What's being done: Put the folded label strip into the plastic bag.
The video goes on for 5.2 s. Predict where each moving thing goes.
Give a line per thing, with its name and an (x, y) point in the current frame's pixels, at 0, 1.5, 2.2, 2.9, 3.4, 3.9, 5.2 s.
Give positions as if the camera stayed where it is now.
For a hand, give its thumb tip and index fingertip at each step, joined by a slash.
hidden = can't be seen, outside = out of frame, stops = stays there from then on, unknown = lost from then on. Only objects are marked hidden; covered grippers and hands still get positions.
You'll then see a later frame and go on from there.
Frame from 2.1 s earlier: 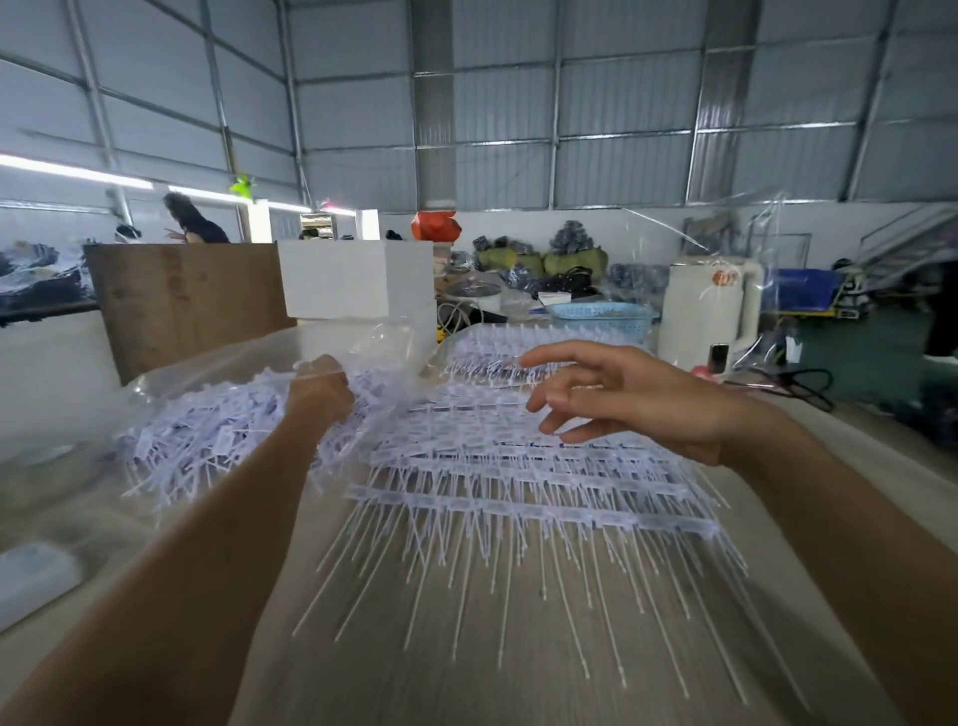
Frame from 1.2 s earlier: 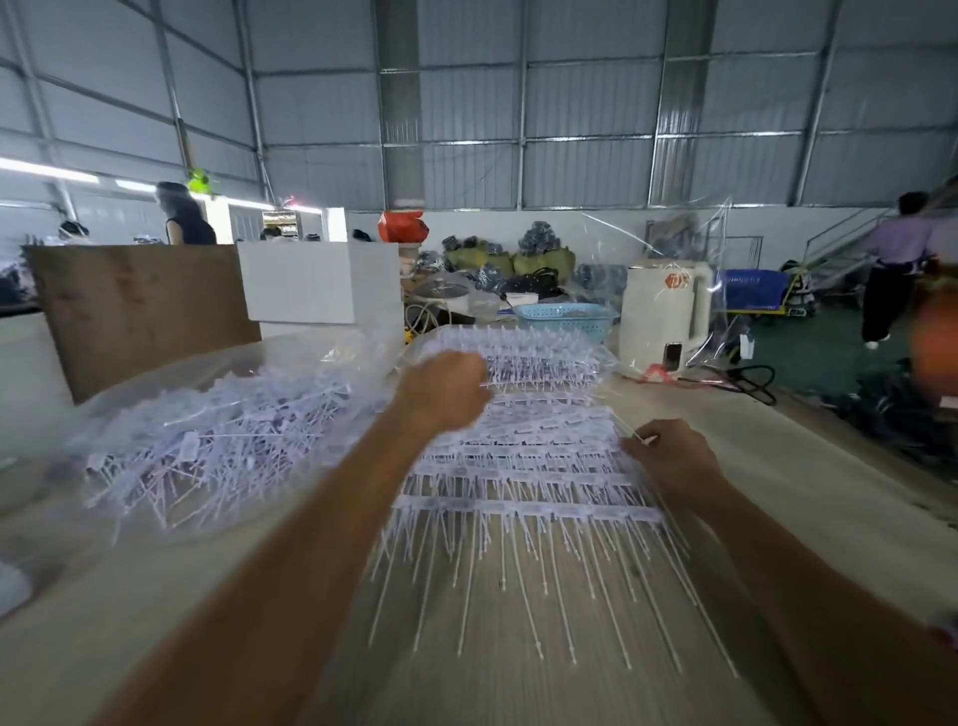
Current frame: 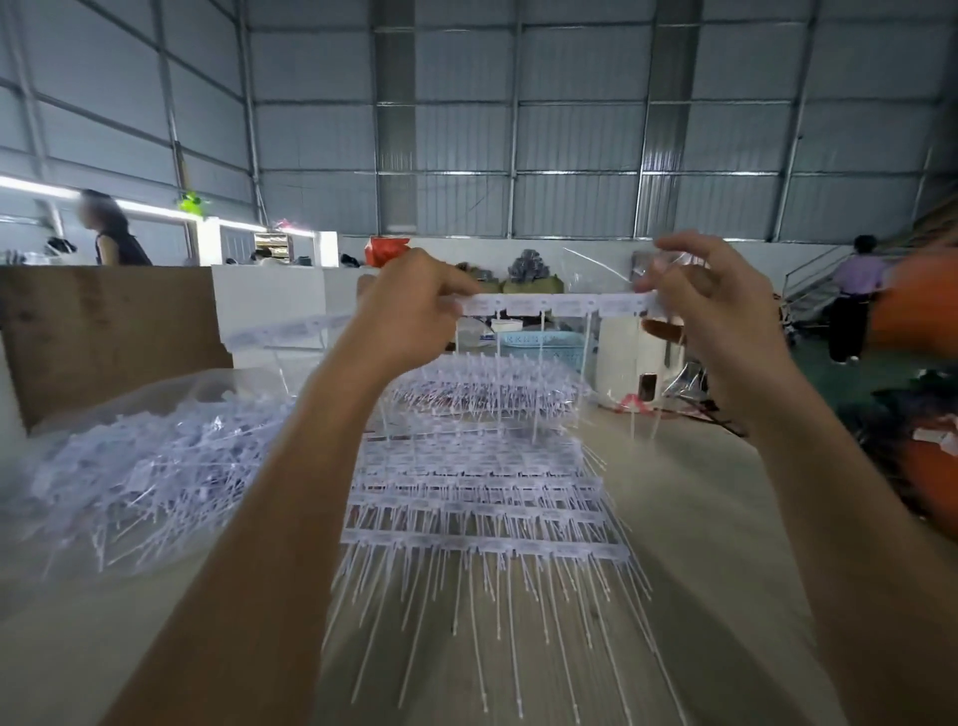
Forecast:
white strip of plastic label ties: (472, 305) (526, 344) (525, 342) (551, 354) (550, 365) (534, 362) (504, 325)
bunch of white label ties: hidden hidden hidden hidden (606, 395) (583, 332) (580, 302)
left hand: (453, 294)/(480, 280) (526, 321)/(513, 361) (513, 330)/(516, 365) (552, 338)/(529, 366) (544, 356)/(539, 381) (529, 348)/(528, 369) (509, 300)/(505, 336)
right hand: (659, 261)/(653, 247) (549, 341)/(544, 337) (581, 327)/(570, 317) (581, 348)/(582, 337) (595, 340)/(569, 349) (550, 368)/(548, 356) (534, 326)/(549, 330)

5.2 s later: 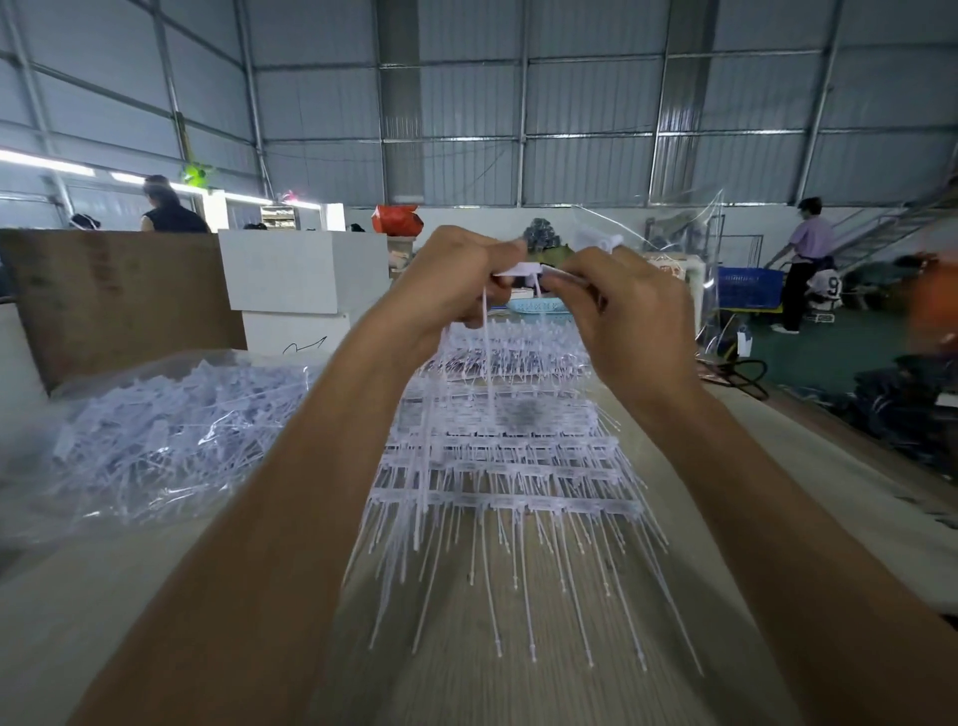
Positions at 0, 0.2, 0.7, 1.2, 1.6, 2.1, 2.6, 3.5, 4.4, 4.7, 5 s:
white strip of plastic label ties: (518, 271) (524, 266) (540, 244) (541, 277) (547, 258) (532, 253) (537, 282) (535, 281) (535, 254) (528, 234) (549, 267)
bunch of white label ties: (599, 244) (598, 245) (597, 249) (589, 254) (601, 224) (601, 242) (628, 209) (586, 193) (543, 179) (572, 182) (576, 210)
left hand: (524, 245)/(520, 282) (528, 237)/(521, 282) (530, 210)/(512, 264) (563, 283)/(539, 289) (525, 249)/(552, 251) (504, 242)/(533, 250) (514, 265)/(559, 255) (545, 274)/(530, 271) (528, 232)/(516, 272) (518, 215)/(504, 254) (559, 241)/(529, 284)
right hand: (550, 271)/(566, 277) (551, 265)/(561, 281) (560, 267)/(546, 275) (577, 252)/(565, 295) (596, 248)/(567, 253) (583, 259)/(557, 264) (623, 226)/(568, 260) (553, 275)/(551, 287) (550, 255)/(559, 268) (551, 255)/(526, 288) (584, 255)/(554, 310)

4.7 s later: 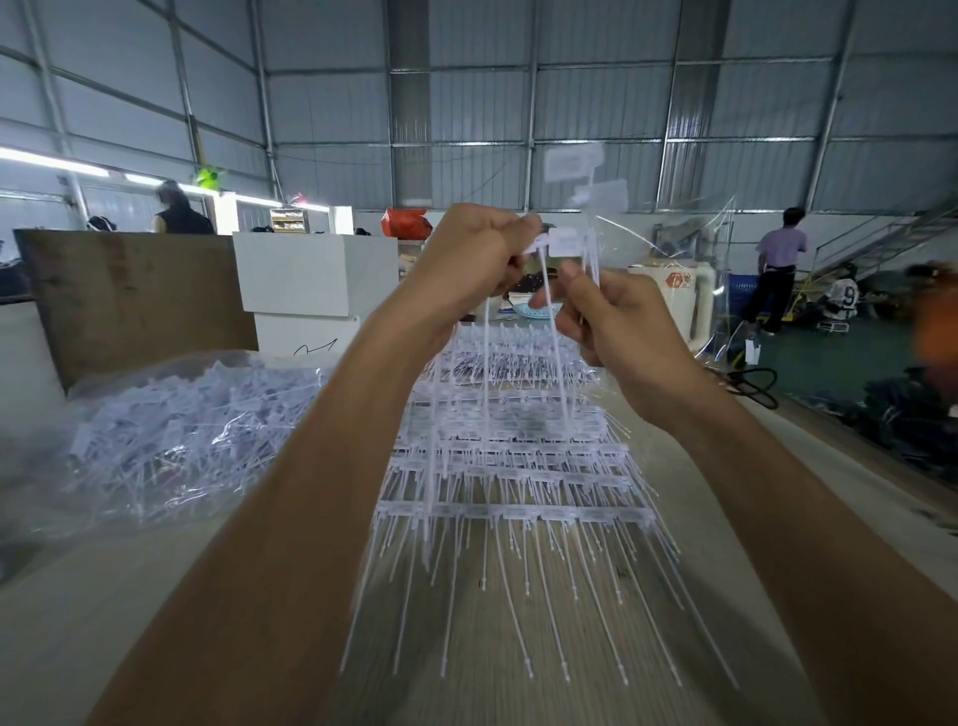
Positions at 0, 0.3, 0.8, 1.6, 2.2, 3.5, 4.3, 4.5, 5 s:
white strip of plastic label ties: (545, 242) (565, 276) (539, 256) (564, 303) (547, 313) (529, 278) (466, 241) (509, 258) (556, 297)
bunch of white label ties: (590, 192) (592, 219) (626, 222) (584, 263) (586, 266) (601, 262) (629, 241) (612, 243) (640, 236)
left hand: (536, 223)/(522, 263) (576, 250)/(547, 293) (532, 251)/(547, 264) (566, 270)/(589, 206) (545, 269)/(585, 217) (528, 258)/(507, 296) (462, 201)/(459, 243) (507, 222)/(489, 276) (565, 254)/(556, 274)
right hand: (567, 263)/(541, 296) (600, 264)/(569, 318) (596, 268)/(571, 300) (575, 299)/(553, 331) (566, 300)/(551, 335) (561, 285)/(555, 276) (594, 267)/(577, 305) (575, 290)/(555, 302) (567, 278)/(553, 286)

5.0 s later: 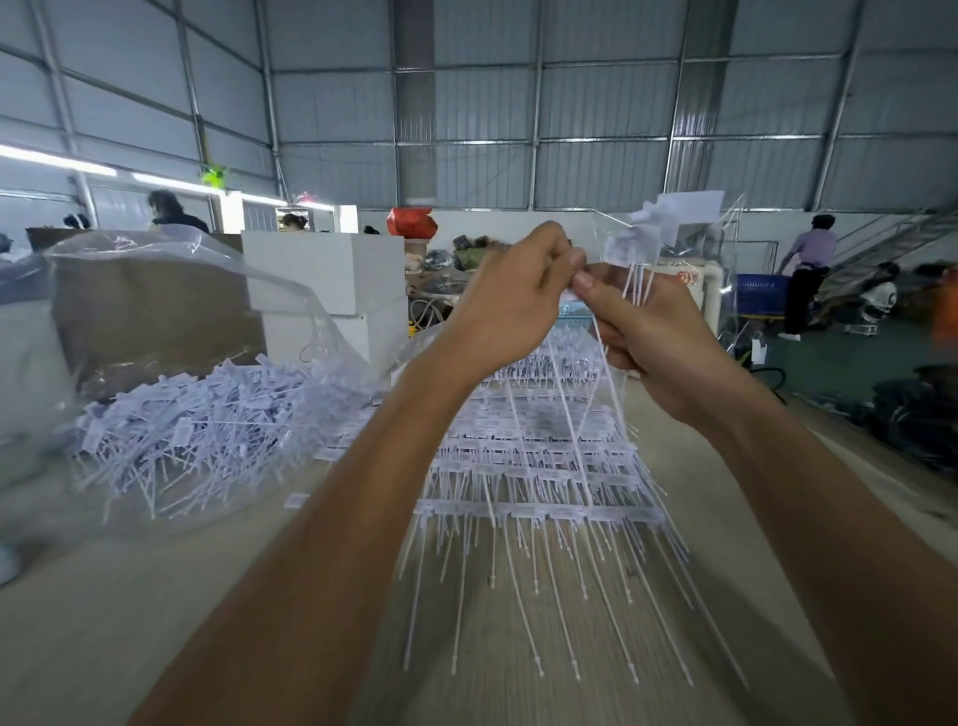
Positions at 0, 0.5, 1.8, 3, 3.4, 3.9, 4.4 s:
white strip of plastic label ties: (566, 296) (559, 277) (518, 278) (543, 282) (543, 283) (554, 304) (554, 287)
bunch of white label ties: (651, 235) (686, 226) (605, 273) (638, 256) (649, 280) (662, 251) (676, 248)
left hand: (575, 252)/(566, 273) (548, 231)/(527, 284) (508, 240)/(504, 266) (551, 234)/(519, 287) (553, 233)/(520, 287) (573, 255)/(552, 304) (552, 251)/(528, 301)
right hand: (577, 277)/(563, 285) (601, 261)/(598, 272) (539, 303)/(544, 356) (591, 303)/(567, 305) (599, 328)/(574, 339) (565, 285)/(600, 318) (575, 289)/(574, 302)

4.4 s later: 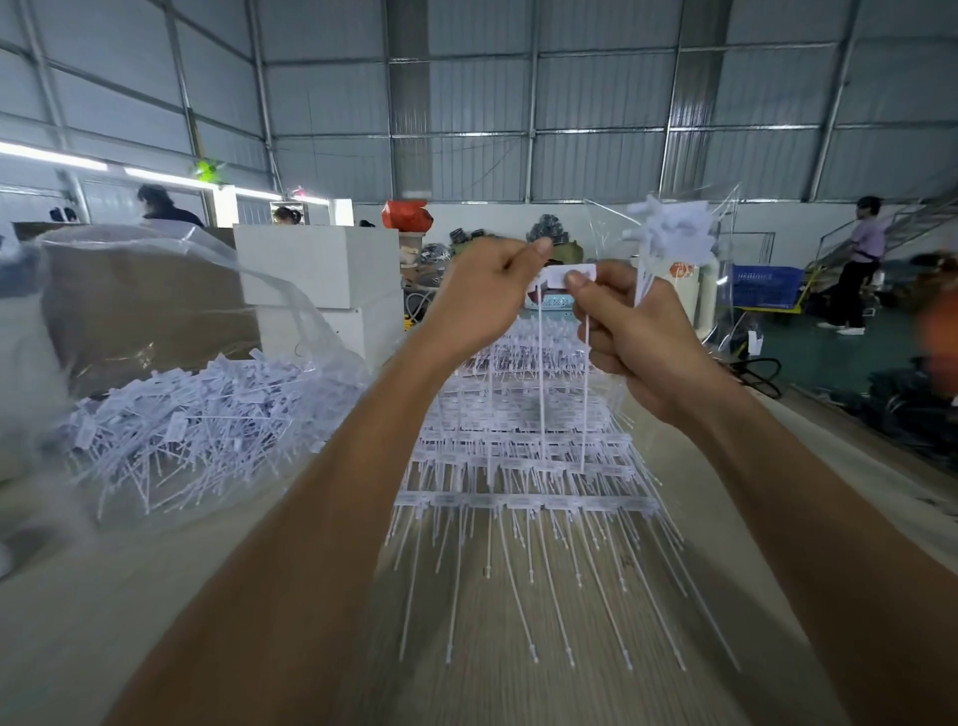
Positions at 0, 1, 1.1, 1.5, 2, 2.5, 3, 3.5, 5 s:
white strip of plastic label ties: (548, 277) (549, 278) (548, 289) (416, 263) (517, 266) (551, 289) (554, 275) (524, 292) (430, 266)
bunch of white label ties: (669, 237) (652, 249) (629, 253) (557, 303) (643, 245) (631, 243) (665, 226) (569, 301) (578, 303)
left hand: (546, 240)/(521, 292) (553, 268)/(547, 280) (550, 279)/(543, 283) (495, 302)/(503, 312) (515, 251)/(535, 251) (529, 290)/(552, 258) (550, 247)/(542, 263) (521, 285)/(550, 284) (520, 287)/(522, 291)
right hand: (569, 279)/(568, 292) (573, 286)/(558, 322) (560, 298)/(554, 340) (567, 323)/(577, 355) (597, 263)/(580, 302) (563, 284)/(560, 304) (582, 273)/(579, 281) (575, 304)/(558, 298) (557, 317)/(557, 354)

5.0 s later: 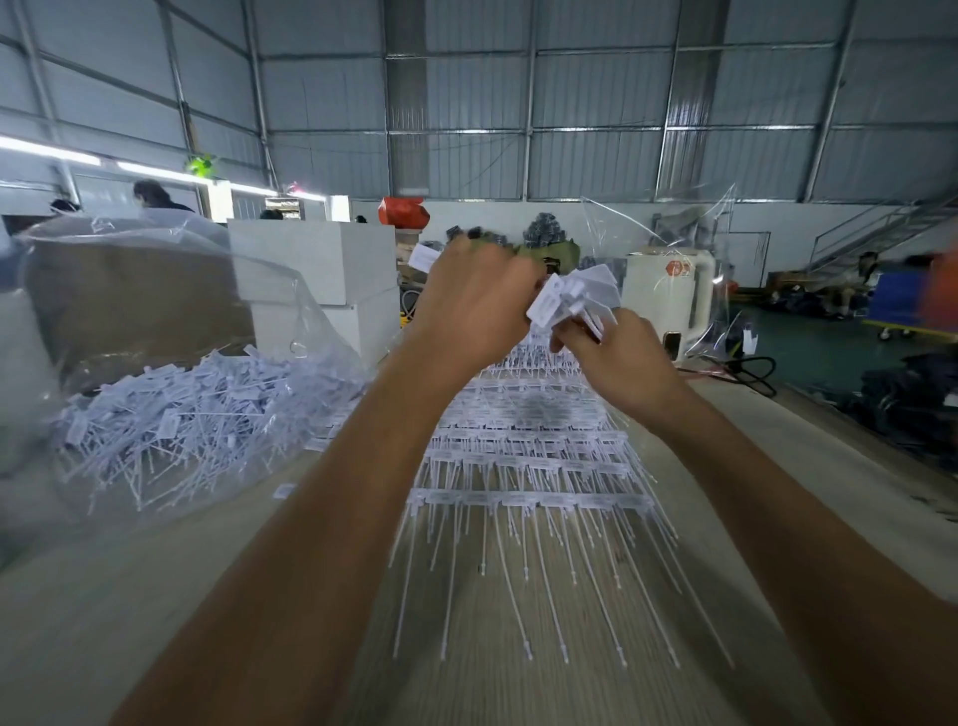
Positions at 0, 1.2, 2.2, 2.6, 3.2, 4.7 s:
white strip of plastic label ties: (427, 260) (563, 274) (520, 276) (565, 249) (552, 221) (544, 267)
bunch of white label ties: (575, 299) (638, 245) (575, 316) (689, 218) (609, 275) (641, 230)
left hand: (517, 283)/(519, 287) (550, 252)/(541, 268) (529, 254)/(546, 283) (557, 248)/(553, 266) (548, 225)/(548, 236) (525, 247)/(508, 273)
right hand: (554, 313)/(553, 350) (567, 271)/(573, 288) (561, 288)/(542, 285) (594, 250)/(588, 234) (553, 295)/(570, 358) (565, 276)/(570, 250)

